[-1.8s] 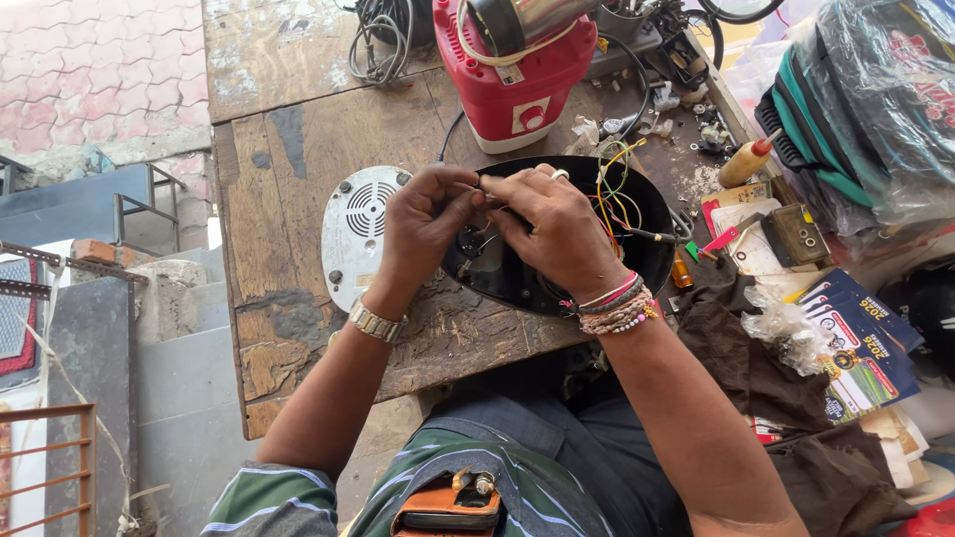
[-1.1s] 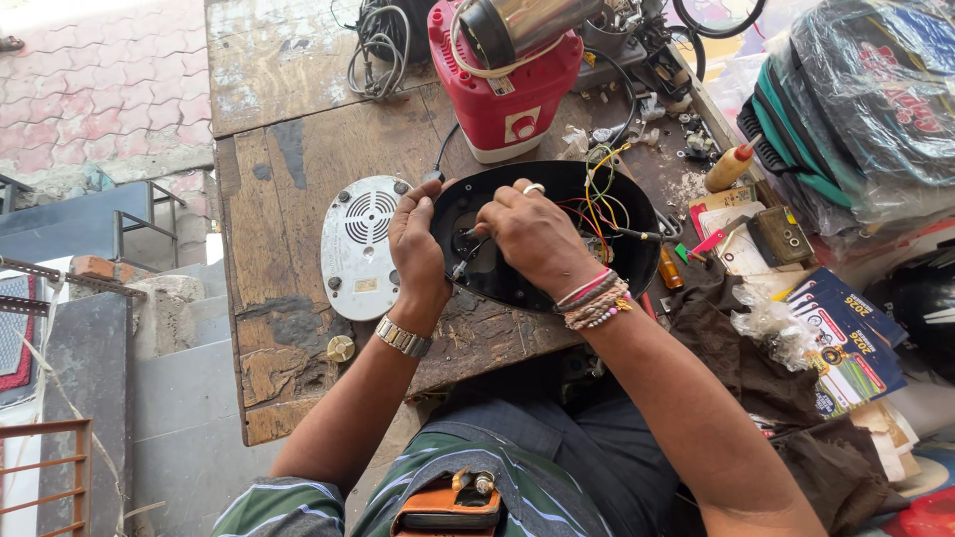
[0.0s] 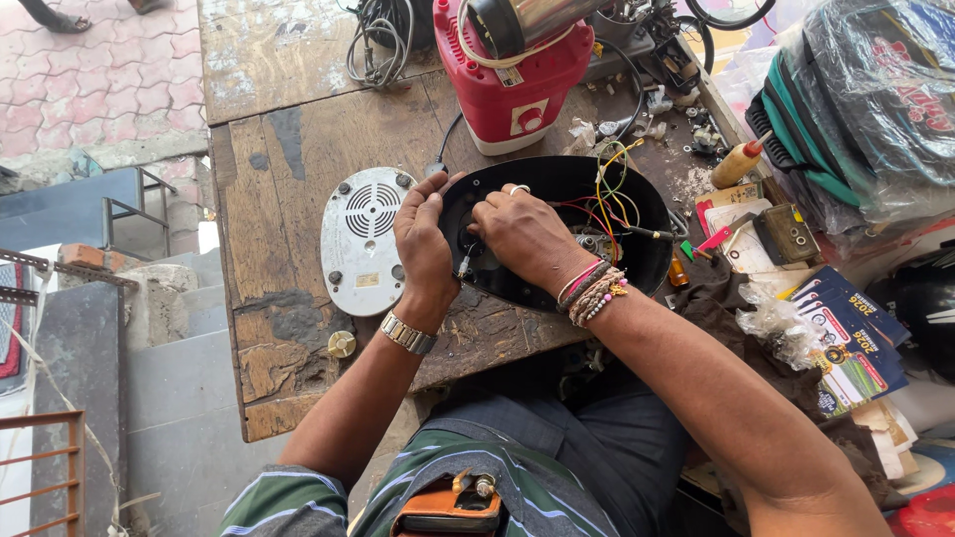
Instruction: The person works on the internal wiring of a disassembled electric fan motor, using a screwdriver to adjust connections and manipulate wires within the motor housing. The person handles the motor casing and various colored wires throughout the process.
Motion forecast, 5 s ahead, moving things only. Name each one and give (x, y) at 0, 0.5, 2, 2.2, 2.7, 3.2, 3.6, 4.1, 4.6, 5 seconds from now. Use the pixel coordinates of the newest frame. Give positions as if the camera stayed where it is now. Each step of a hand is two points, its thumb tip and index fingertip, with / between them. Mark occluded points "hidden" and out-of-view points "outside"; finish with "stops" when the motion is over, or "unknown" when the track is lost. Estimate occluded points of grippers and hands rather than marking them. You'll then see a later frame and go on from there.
thin red wire: (573, 201) (573, 201) (525, 227) (523, 218) (514, 204) (500, 207) stops
black wire with white connector: (467, 263) (468, 263) (575, 211) (571, 211) (567, 211) (527, 266) (529, 271) (530, 264) (523, 268) (493, 265)
left hand: (432, 195)/(445, 175) (434, 192)/(445, 172) (514, 232)/(529, 209) (503, 238)/(525, 198) (491, 260)/(497, 250) (487, 240)/(481, 240) (493, 251)/(490, 246) (466, 243)/(453, 237) (462, 245)/(457, 237) (469, 256)/(464, 248)
right hand: (471, 230)/(487, 222) (479, 229)/(487, 222) (588, 225)/(586, 210) (584, 224)/(586, 210) (582, 226)/(582, 208) (509, 253)/(512, 229) (509, 254)/(513, 242) (519, 237)/(527, 233) (507, 246)/(508, 234) (488, 260)/(473, 249)

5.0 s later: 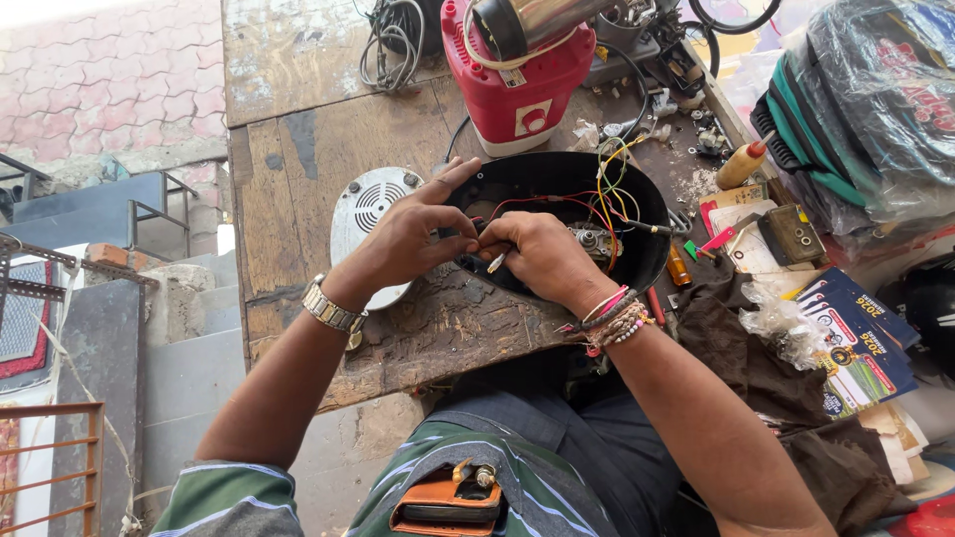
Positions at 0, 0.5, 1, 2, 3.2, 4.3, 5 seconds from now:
thin red wire: (504, 203) (481, 220) (500, 206) (497, 208) (515, 201) stops
black wire with white connector: (498, 261) (503, 250) (517, 237) (516, 239) (541, 290) stops
yellow wire with terminal: (601, 170) (601, 170) (601, 170) (601, 170) (601, 170) (603, 176) (613, 256)
right hand: (493, 256)/(478, 244) (501, 227)/(498, 205) (513, 211)/(513, 198) (509, 213)/(512, 201) (657, 201)/(653, 187) (633, 194)/(622, 185) (590, 177)/(590, 176)

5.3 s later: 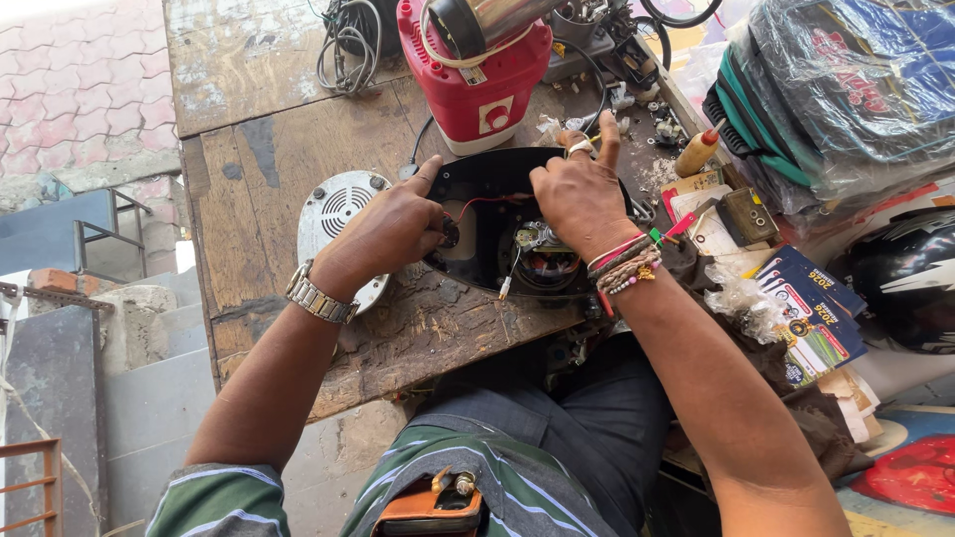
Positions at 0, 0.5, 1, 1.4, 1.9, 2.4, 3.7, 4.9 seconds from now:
thin red wire: (480, 200) (495, 182) (484, 178) stops
yellow wire with terminal: (582, 241) (588, 229) (572, 181) (568, 181) (541, 171) (541, 174) (494, 237) (559, 177)
right hand: (555, 177)/(549, 189) (558, 180)/(556, 169) (584, 180)/(600, 166) (581, 189)/(590, 167) (535, 199)/(563, 143) (558, 203)/(543, 154) (480, 218)/(476, 200) (463, 239)/(458, 230)

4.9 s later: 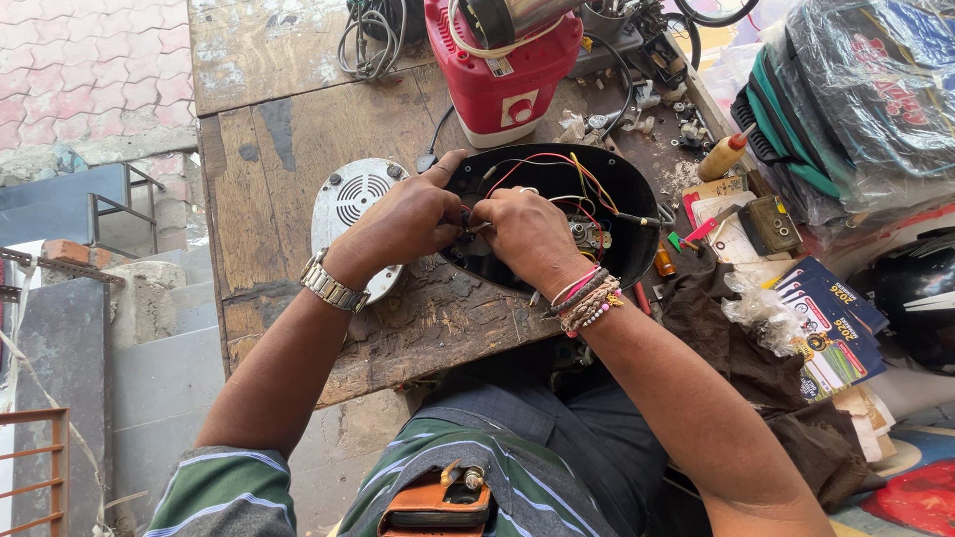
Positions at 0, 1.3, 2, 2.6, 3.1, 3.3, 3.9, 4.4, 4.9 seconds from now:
yellow wire with terminal: (583, 175) (586, 175) (534, 170) stops
left hand: (453, 237)/(457, 225) (444, 236)/(468, 208) (452, 221)/(450, 211) (444, 239)/(439, 230) stops
right hand: (481, 232)/(476, 223) (475, 236)/(471, 227) (482, 225)/(475, 207) (482, 233)/(489, 225) (487, 206)/(491, 203) (488, 207)/(491, 203) (487, 208)/(492, 204) (486, 209)/(491, 206) (492, 193)/(499, 168)

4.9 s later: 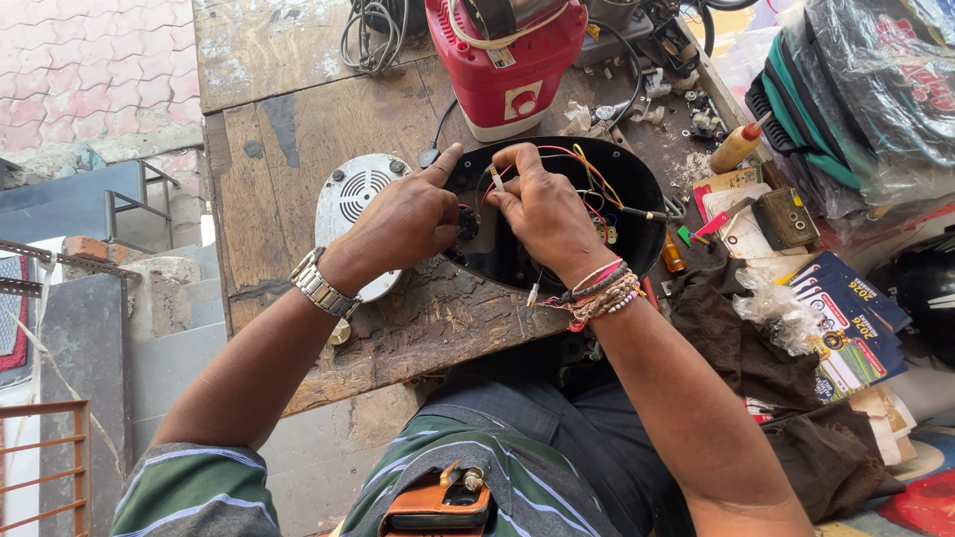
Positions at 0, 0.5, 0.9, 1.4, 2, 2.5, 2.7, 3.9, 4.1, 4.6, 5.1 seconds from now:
white sleeved wire: (497, 180) (568, 199) (565, 201) (571, 198) (562, 203) (478, 222) (488, 218) (514, 212) (502, 214) (496, 217) (467, 226)
left hand: (452, 234)/(446, 230) (446, 232)/(449, 223) (447, 234)/(450, 223) (450, 233)/(450, 221) (450, 236)/(458, 211) (448, 225)/(455, 215) (443, 220)/(448, 213) (447, 231)/(449, 220) stops
right hand: (493, 190)/(500, 164) (480, 232)/(477, 223) (478, 228)/(479, 225) (486, 219)/(485, 221) (476, 226)/(480, 228) (494, 214)/(489, 212) (508, 238)/(500, 233) (504, 249)/(471, 239) (491, 242)/(476, 234) (506, 234)/(489, 228) (529, 139)/(496, 187)

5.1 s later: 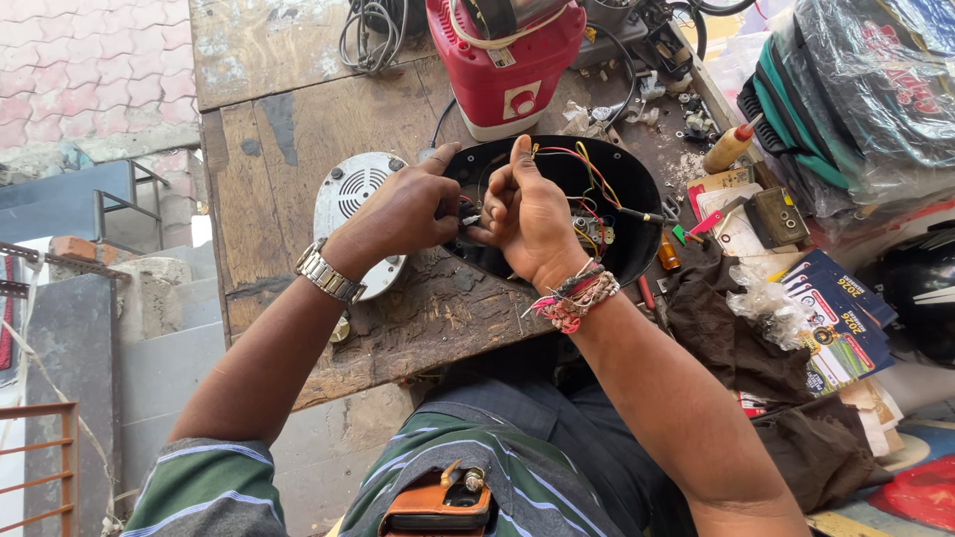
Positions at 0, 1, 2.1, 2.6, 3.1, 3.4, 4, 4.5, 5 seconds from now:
white sleeved wire: (473, 219) (564, 200) (564, 200) (558, 201) (528, 205) (528, 204) (527, 224) stops
yellow wire with terminal: (534, 152) (534, 152) (534, 152) (534, 152) (534, 152) (534, 152) (534, 152) (557, 221) (580, 222)
left hand: (448, 227)/(443, 218) (450, 234)/(454, 213) (448, 232)/(445, 221) (453, 236)/(460, 210) (464, 230)/(467, 218) (465, 228)/(470, 214) (483, 245)/(471, 249) (465, 253)/(462, 232) (456, 249)/(462, 205)
right hand: (530, 138)/(498, 185) (459, 154)/(454, 192) (517, 158)/(504, 192) (468, 175)/(460, 218) (495, 391)/(514, 388) (575, 438)/(571, 440) (590, 425)/(589, 430) (569, 229)/(563, 206) (567, 228)/(558, 211)

